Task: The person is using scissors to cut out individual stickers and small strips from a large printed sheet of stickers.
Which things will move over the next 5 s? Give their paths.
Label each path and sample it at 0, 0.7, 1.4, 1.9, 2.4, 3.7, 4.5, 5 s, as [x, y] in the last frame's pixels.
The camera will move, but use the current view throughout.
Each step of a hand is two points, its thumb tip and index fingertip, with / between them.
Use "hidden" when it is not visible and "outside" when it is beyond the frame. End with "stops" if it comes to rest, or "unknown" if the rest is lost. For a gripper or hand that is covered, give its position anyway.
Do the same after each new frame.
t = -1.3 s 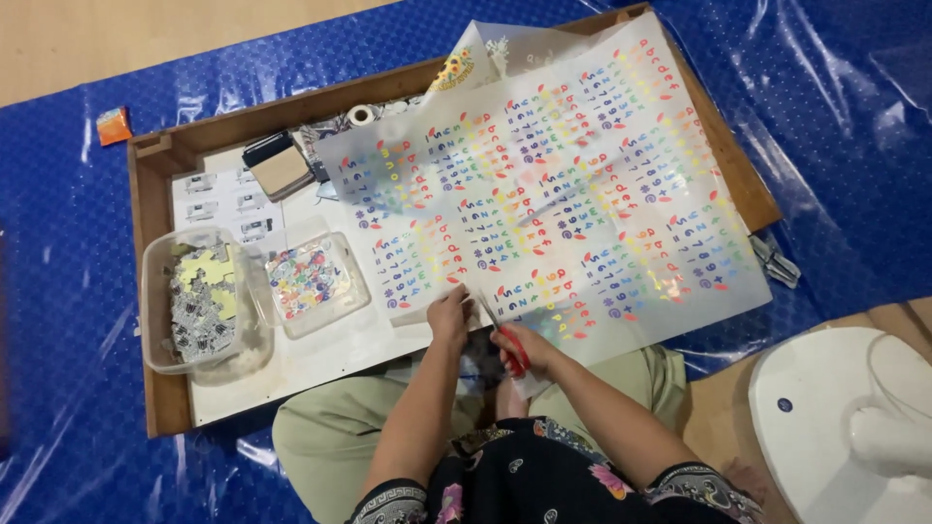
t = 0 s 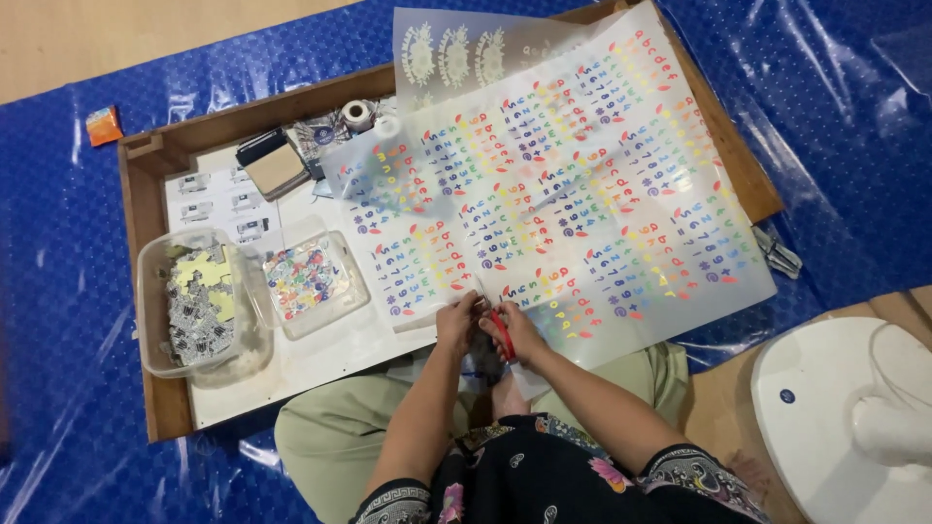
red-handled scissors: [498, 327] [488, 312] [481, 292] [475, 267] [464, 237] [416, 74] [519, 328] [497, 370]
large rainbow alphabet sticker sheet: [565, 196] [562, 204] [562, 212] [569, 213] [569, 213] [598, 206] stops
rainbow alphabet sticker strip: hidden hidden hidden hidden hidden [427, 236] [398, 271] [438, 297]
left hand: [474, 292]/[477, 299] [477, 293]/[474, 306] [480, 296]/[479, 308] [482, 296]/[483, 309] [480, 299]/[484, 312] [483, 313]/[493, 321] [404, 357]/[402, 345] [393, 372]/[378, 362]
right hand: [479, 320]/[493, 313] [472, 306]/[489, 298] [463, 282]/[484, 280] [458, 260]/[476, 258] [442, 232]/[460, 235] [392, 62]/[415, 65] [512, 344]/[513, 316] [486, 371]/[486, 369]

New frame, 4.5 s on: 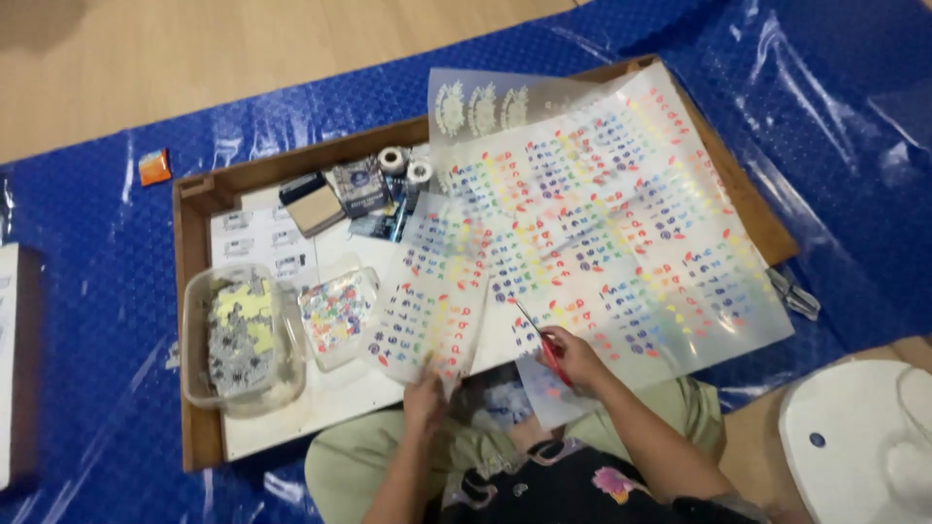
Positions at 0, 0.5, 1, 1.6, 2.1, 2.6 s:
red-handled scissors: [545, 345] [523, 385] [519, 379] [520, 371] stops
rainbow alphabet sticker strip: [430, 291] [466, 316] [467, 317] [477, 305] [463, 302] [471, 317]
left hand: [434, 372]/[432, 362] [425, 387]/[409, 378] [413, 388]/[408, 371] [412, 381]/[409, 372] [411, 381]/[405, 370] [427, 388]/[422, 372]
right hand: [538, 359]/[538, 333] [514, 386]/[512, 385] [503, 379]/[507, 380] [506, 378]/[510, 372] [507, 382]/[511, 371] [509, 371]/[512, 367]

